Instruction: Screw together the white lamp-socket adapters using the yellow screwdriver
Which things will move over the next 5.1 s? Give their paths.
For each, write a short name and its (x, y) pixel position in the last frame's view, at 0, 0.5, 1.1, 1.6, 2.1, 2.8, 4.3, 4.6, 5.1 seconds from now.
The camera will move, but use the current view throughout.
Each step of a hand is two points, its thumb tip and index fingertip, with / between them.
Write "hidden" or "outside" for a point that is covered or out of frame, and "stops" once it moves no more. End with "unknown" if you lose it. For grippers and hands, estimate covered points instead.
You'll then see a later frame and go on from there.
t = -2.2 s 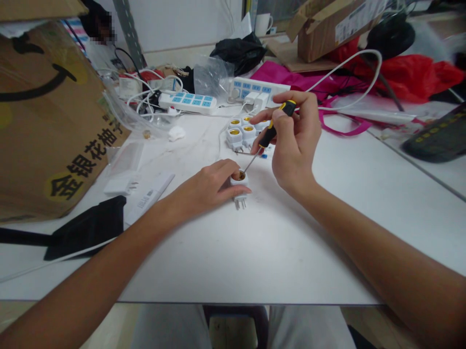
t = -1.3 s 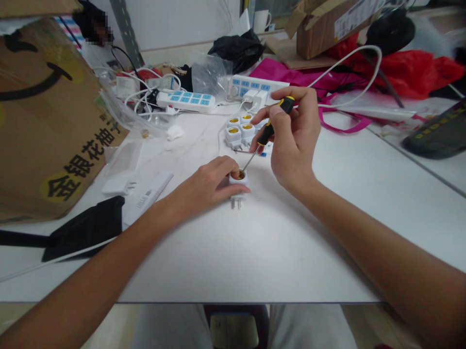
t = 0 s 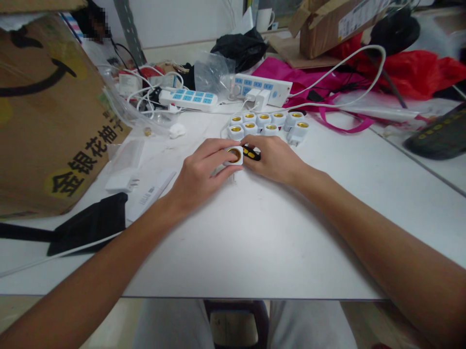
black and yellow screwdriver: (253, 153) (251, 159) (244, 168) (236, 180) (274, 258) stops
white lamp-socket adapter: (233, 160) (232, 158) (229, 152) (228, 151) (230, 149) (233, 146) stops
brass threaded socket sleeve: (234, 155) (230, 151) (228, 145) (225, 146) (224, 147) (228, 145) (227, 147) stops
left hand: (241, 168)/(239, 163) (238, 163)/(235, 156) (235, 156)/(235, 149) (233, 157)/(229, 157) (231, 156)/(228, 158) (233, 157)/(232, 152) (232, 155)/(230, 155) (233, 157)/(230, 156) (235, 158)/(230, 156)
right hand: (244, 156)/(238, 150) (240, 161)/(239, 156) (229, 174)/(227, 149) (226, 172)/(223, 149) (229, 166)/(223, 142) (231, 158)/(228, 136) (232, 158)/(228, 139) stops

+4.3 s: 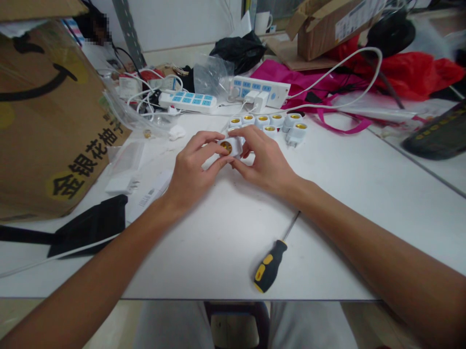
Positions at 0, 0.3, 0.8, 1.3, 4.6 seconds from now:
white lamp-socket adapter: (232, 148) (233, 150) (233, 149) (233, 149) (240, 136)
brass threaded socket sleeve: (226, 148) (226, 150) (225, 150) (226, 150) (235, 134)
left hand: (231, 157)/(229, 157) (231, 158)/(228, 158) (234, 160)/(229, 157) (232, 160)/(227, 157) (376, 233)/(301, 248)
right hand: (231, 160)/(227, 140) (230, 160)/(227, 142) (227, 160)/(227, 142) (231, 160)/(227, 141) (236, 145)/(236, 143)

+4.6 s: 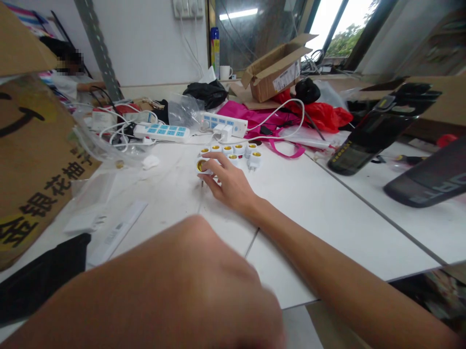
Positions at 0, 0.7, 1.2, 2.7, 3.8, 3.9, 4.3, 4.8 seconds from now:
white lamp-socket adapter: (205, 168) (202, 168) (200, 165) (190, 169) (188, 171) stops
left hand: (265, 244)/(235, 263) (201, 170)/(201, 165) (205, 169)/(204, 166) (199, 170)/(195, 169) (192, 168)/(192, 167) stops
right hand: (202, 175)/(202, 173) (207, 176)/(202, 174) (207, 173)/(202, 171) (203, 177)/(197, 176) (203, 176)/(193, 173) stops

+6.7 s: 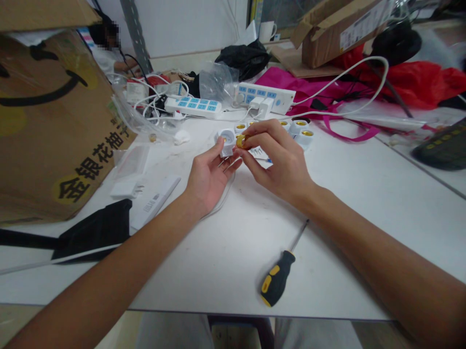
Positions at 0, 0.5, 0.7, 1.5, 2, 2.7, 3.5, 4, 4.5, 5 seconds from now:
white lamp-socket adapter: (227, 143) (228, 143) (228, 143) (222, 140) (202, 137) (196, 139) (226, 146) (236, 152) (237, 152) (233, 148)
brass threaded socket sleeve: (242, 142) (244, 139) (244, 139) (244, 139) (256, 138) (262, 136) (256, 137) (251, 139) (250, 138) (245, 137)
left hand: (225, 137)/(229, 139) (226, 137)/(231, 138) (225, 138)/(231, 140) (219, 133)/(224, 136) (195, 130)/(205, 133) (188, 131)/(198, 133) (222, 138)/(229, 142) (237, 144)/(242, 147) (239, 141)/(244, 146) (236, 142)/(238, 141)
right hand: (243, 153)/(244, 153) (246, 151)/(244, 150) (249, 149)/(243, 150) (245, 148)/(247, 148) (249, 147)/(258, 130) (256, 143)/(260, 133) (248, 144)/(254, 133) (242, 149)/(245, 139) (245, 147)/(247, 138) (244, 149)/(239, 148)

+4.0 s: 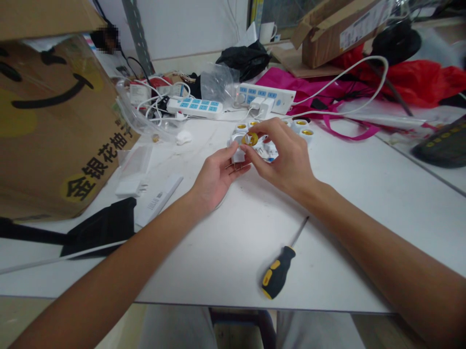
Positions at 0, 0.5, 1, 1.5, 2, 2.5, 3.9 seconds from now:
left hand: (238, 144)/(243, 146) (240, 141)/(244, 146) (237, 141)/(239, 141) (238, 141)/(239, 139) (241, 143)/(241, 141) (239, 139)/(242, 142) (247, 140)/(237, 145)
right hand: (243, 148)/(246, 138) (246, 147)/(248, 138) (245, 148)/(240, 147) (245, 148)/(237, 148) stops

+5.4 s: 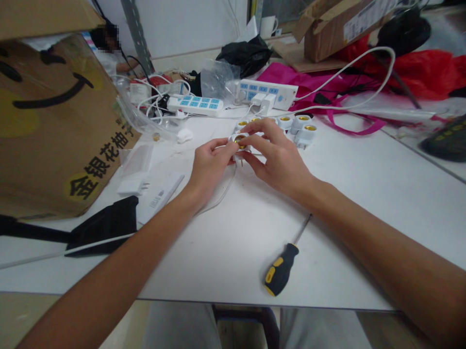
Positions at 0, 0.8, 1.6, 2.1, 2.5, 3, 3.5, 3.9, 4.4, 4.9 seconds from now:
black and yellow screwdriver: (284, 264) (284, 264) (284, 264) (284, 264) (284, 264) (278, 242) (273, 133) (296, 122) (286, 129) (290, 127)
white lamp-socket adapter: (239, 147) (224, 137) (241, 155) (246, 192) (247, 195) (247, 194) (247, 196) (255, 182) (251, 173) (251, 173)
brass threaded socket sleeve: (241, 142) (223, 131) (242, 147) (248, 185) (251, 187) (250, 186) (250, 188) (257, 176) (253, 169) (252, 169)
left hand: (242, 142)/(238, 144) (227, 130)/(220, 136) (245, 148)/(247, 142) (250, 187)/(251, 183) (253, 187)/(253, 182) (251, 185)/(253, 180) (256, 201)/(254, 179) (260, 187)/(259, 170) (253, 179)/(256, 162) (249, 180)/(255, 161)
right hand: (242, 152)/(234, 148) (247, 166)/(248, 164) (247, 163)/(247, 163) (248, 162)/(248, 163) (279, 252)/(267, 228) (292, 244)/(266, 235) (276, 113)/(282, 106) (303, 103)/(313, 84) (283, 135)/(306, 85) (287, 134)/(318, 80)

